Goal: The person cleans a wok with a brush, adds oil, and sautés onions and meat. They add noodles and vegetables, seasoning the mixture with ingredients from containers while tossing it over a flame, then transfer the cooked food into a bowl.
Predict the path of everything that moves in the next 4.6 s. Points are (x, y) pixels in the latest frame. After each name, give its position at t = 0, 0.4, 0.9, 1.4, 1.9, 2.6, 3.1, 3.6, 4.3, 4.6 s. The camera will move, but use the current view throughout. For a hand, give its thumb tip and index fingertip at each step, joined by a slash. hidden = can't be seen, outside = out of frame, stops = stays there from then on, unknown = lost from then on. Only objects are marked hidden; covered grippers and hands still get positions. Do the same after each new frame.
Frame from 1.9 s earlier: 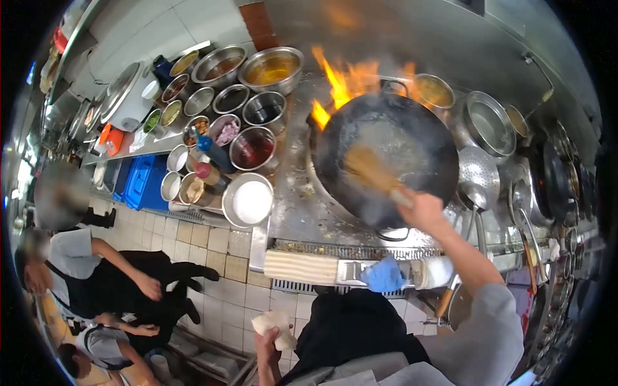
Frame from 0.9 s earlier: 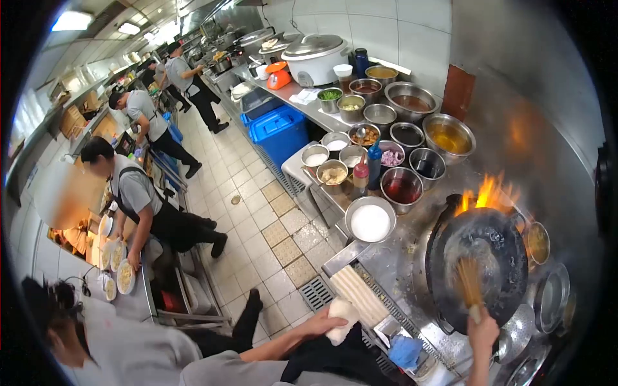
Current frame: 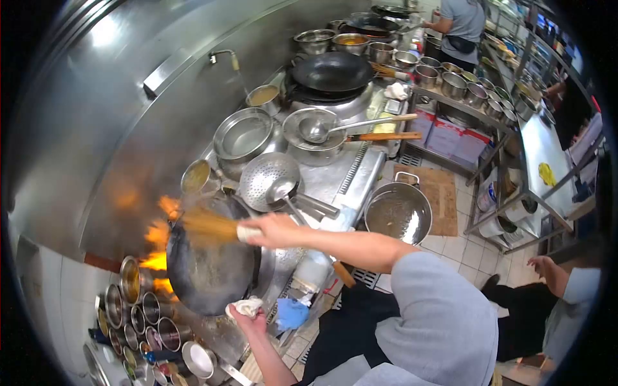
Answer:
black wok: (212, 256) (214, 263) (195, 261) (202, 277) (216, 263) stops
bamboo wok brush: (222, 229) (257, 257) (247, 298) (242, 306) (301, 246) stops
white cloth: (246, 309) (242, 315) (208, 328) (252, 346) (245, 317) (249, 322) (302, 370) outside outside (320, 382)
steel ladle with wooden grip: (304, 224) (304, 224) (304, 224) (304, 224) (308, 228) (250, 150) (238, 143) (210, 141) (232, 193) (241, 249)
left hand: (228, 304)/(240, 299) (231, 309)/(236, 309) (205, 321)/(200, 316) (252, 343)/(231, 347) (239, 313)/(240, 312) (243, 319)/(240, 318) (368, 377)/(364, 384) outside outside (323, 379)/(316, 385)
right hand: (252, 238)/(248, 226) (282, 265)/(276, 256) (292, 312)/(278, 293) (280, 313)/(268, 299) (335, 259)/(332, 262) (245, 157)/(247, 157) (250, 164)/(251, 165) (227, 157)/(228, 156) (270, 194)/(254, 198) (306, 241)/(287, 242)

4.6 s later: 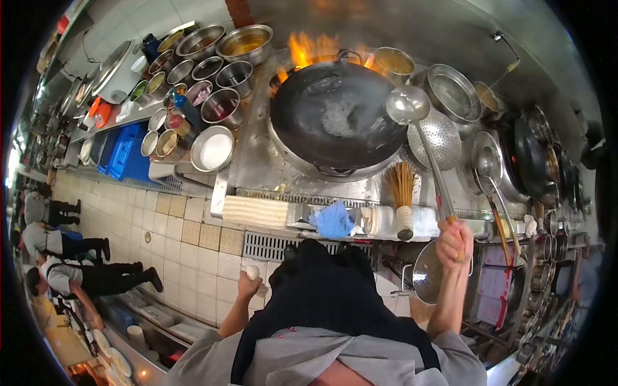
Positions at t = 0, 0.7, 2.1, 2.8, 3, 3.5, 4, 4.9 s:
black wok: (338, 116) (338, 116) (338, 116) (338, 116) (338, 116) (338, 116) (332, 119) (324, 117)
bamboo wok brush: (402, 199) (402, 199) (351, 94) (301, 122) (393, 147) (412, 119) (409, 142) (333, 156)
white cloth: (254, 277) (253, 286) (240, 324) (247, 265) (258, 256) (306, 191) (321, 178) (287, 213)
steel ladle with wooden grip: (432, 164) (417, 208) hidden (422, 191) stops
left hand: (259, 279)/(248, 275) (255, 288)/(241, 287) (238, 326)/(232, 331) (252, 260)/(239, 255) (263, 252)/(252, 245) (308, 180)/(309, 178) (327, 171)/(328, 170) (302, 214)/(288, 195)
right hand: (456, 223)/(442, 203) (417, 248)/(429, 233) (333, 117)/(340, 111) (321, 143)/(325, 135) (422, 158)/(422, 148) (431, 137)/(434, 124) (419, 182)/(424, 169) (352, 204)/(363, 182)

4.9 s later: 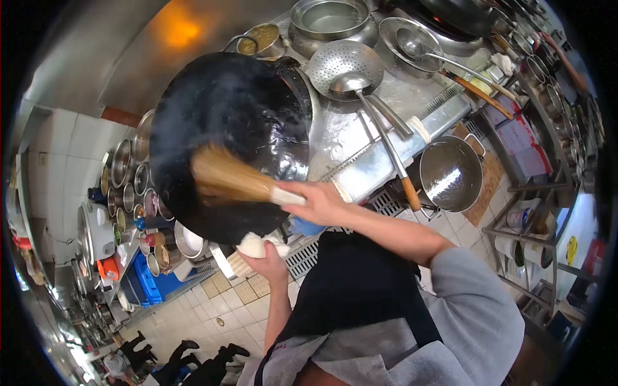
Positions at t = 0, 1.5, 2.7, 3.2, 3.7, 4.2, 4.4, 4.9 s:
black wok: (230, 148) (244, 132) stops
bamboo wok brush: (246, 181) (342, 147) stops
steel ladle with wooden grip: (381, 135) (153, 177) (186, 182) (192, 175) (213, 170) (264, 172) (291, 170) (287, 164)
handful of sliced red onion: hidden hidden (160, 196) (164, 196) (148, 200) (152, 163) (225, 153) (239, 146)
left hand: (265, 242)/(244, 236) (256, 254)/(232, 243) (156, 205)/(150, 193) (160, 203)/(160, 196) (138, 200)/(137, 193) (147, 165)/(145, 160) (184, 146)/(180, 136) (216, 229)/(213, 222)
right hand: (288, 208)/(283, 181) (187, 218)/(183, 199) (201, 248)/(204, 228) (207, 257)/(214, 230) (231, 249)/(234, 226) (292, 247)/(292, 217) (335, 245)/(331, 213) (340, 204)/(331, 180)

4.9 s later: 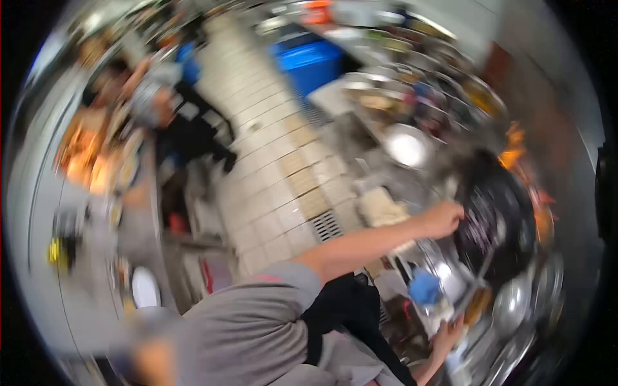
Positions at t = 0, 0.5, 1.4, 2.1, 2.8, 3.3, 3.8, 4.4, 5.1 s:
steel ladle with wooden grip: (480, 280) hidden hidden (471, 301) (499, 283) (471, 305) hidden hidden (470, 306)
small steel bowl: hidden (105, 278) (111, 256) (498, 244) (471, 239) (241, 284) (164, 330) (127, 327) hidden
left hand: (456, 221)/(461, 217) (150, 268)/(153, 268) (120, 271)/(119, 271) (466, 237)/(459, 233) (436, 241)/(426, 246) (244, 290)/(244, 294) (178, 341)/(180, 344) (131, 331)/(132, 332) (136, 301)/(132, 299)
right hand: (445, 323)/(461, 313) (340, 271)/(353, 259) (334, 269)/(345, 256) (423, 344)/(438, 337) (465, 327)/(481, 318) (395, 290)/(406, 269) (283, 322)/(286, 305) (337, 330)/(345, 320) (439, 329)/(461, 329)

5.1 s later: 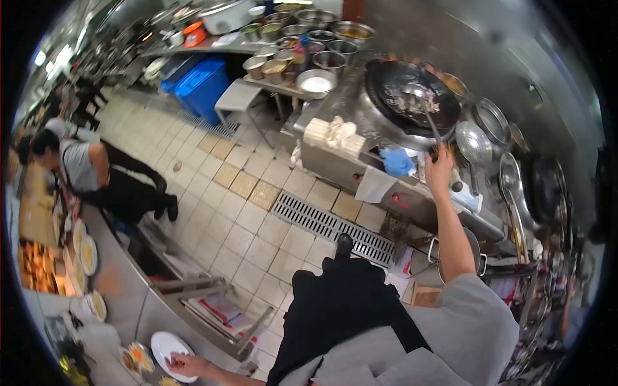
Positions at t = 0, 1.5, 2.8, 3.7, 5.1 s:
steel ladle with wooden grip: (432, 127) (342, 62) (351, 41) (390, 62) hidden
left hand: (171, 355)/(166, 357) (246, 219)/(247, 220) (255, 205)/(254, 206) (252, 189)/(253, 190) (165, 333)/(167, 331)
right hand: (428, 157)/(441, 144) (355, 80)/(347, 79) (354, 58)/(356, 58) (394, 86)/(395, 87) (366, 175)/(367, 159)

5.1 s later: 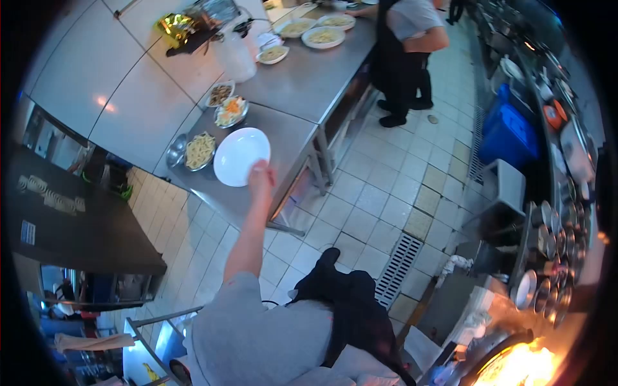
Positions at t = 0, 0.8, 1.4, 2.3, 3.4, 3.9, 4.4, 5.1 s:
small steel bowl: (199, 152) (197, 158) (518, 321) (518, 331) hidden (188, 126) (188, 126) hidden
steel bowl of cabbage and carrots: (230, 112) (230, 112) (230, 112) (230, 112) (230, 112) (232, 109) (234, 107) (514, 339)
left hand: (264, 162)/(267, 164) (198, 173)/(198, 172) (494, 284)/(493, 282) (499, 297)/(496, 298) unknown
right hand: (433, 354)/(447, 353) (432, 351)/(444, 351) outside outside unknown

